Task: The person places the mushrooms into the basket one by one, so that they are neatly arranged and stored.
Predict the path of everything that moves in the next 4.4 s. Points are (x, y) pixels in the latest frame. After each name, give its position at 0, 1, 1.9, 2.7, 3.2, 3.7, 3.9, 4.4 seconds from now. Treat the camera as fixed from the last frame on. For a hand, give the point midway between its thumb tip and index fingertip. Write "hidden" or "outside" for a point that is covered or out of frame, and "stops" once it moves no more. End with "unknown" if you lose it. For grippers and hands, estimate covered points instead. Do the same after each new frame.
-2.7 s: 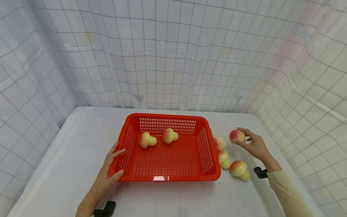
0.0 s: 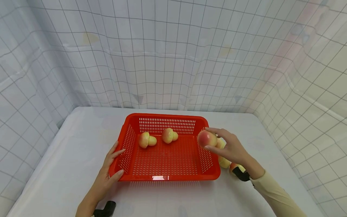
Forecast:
yellow and red toy mushroom: (207, 140) (201, 133) (195, 127) (189, 132) (188, 135) (187, 137) stops
right hand: (200, 140) (193, 132) (185, 126) (177, 131) (177, 134) (176, 137) stops

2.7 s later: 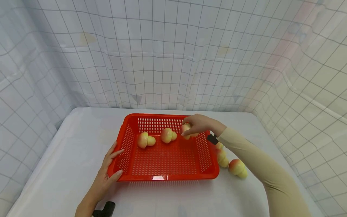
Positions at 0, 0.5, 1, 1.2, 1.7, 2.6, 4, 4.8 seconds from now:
yellow and red toy mushroom: (188, 131) (187, 135) (186, 137) stops
right hand: (176, 131) (176, 134) (175, 137) (175, 138) (176, 139) (177, 139) (178, 133) (208, 134)

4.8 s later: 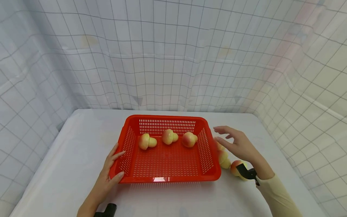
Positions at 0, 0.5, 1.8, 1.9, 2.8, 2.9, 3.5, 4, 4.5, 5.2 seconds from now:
yellow and red toy mushroom: (238, 169) (238, 169) (241, 168) (241, 168) (240, 166) (240, 166) (240, 165) (240, 161) (239, 156) (230, 152)
right hand: (210, 136) (234, 159) (233, 163) (234, 162) (233, 161) (233, 161) (234, 160) (234, 157) (234, 153) (225, 149)

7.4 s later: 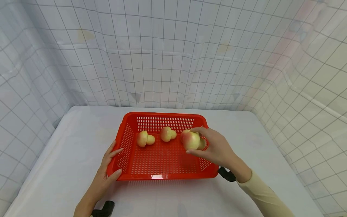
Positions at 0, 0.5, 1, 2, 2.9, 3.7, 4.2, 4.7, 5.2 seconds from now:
yellow and red toy mushroom: (192, 141) (182, 140) (169, 140) (153, 152) (146, 157) stops
right hand: (183, 142) (172, 142) (160, 143) (144, 154) (138, 159) (137, 160) (138, 159) (138, 159) (143, 155)

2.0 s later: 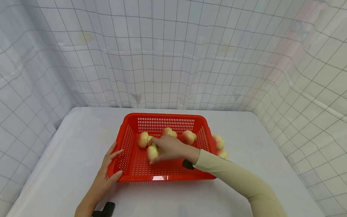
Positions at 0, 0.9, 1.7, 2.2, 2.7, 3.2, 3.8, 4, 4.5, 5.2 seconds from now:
yellow and red toy mushroom: (154, 153) (147, 158) stops
right hand: (145, 155) (138, 160) (138, 161) (138, 160) (139, 160) (143, 156) (168, 133) (185, 123) (211, 127) (208, 139)

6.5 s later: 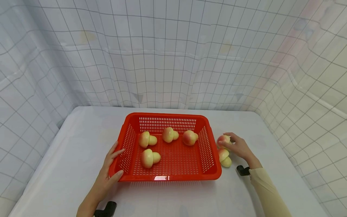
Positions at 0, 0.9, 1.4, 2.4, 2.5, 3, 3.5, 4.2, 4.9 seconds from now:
yellow and red toy mushroom: (224, 142) (227, 141) (228, 138) (224, 134) (223, 134) (221, 136) (215, 137) (211, 132) (198, 133)
right hand: (216, 139) (219, 138) (220, 136) (216, 131) (215, 131) (211, 133) (205, 135) (201, 131) (188, 134)

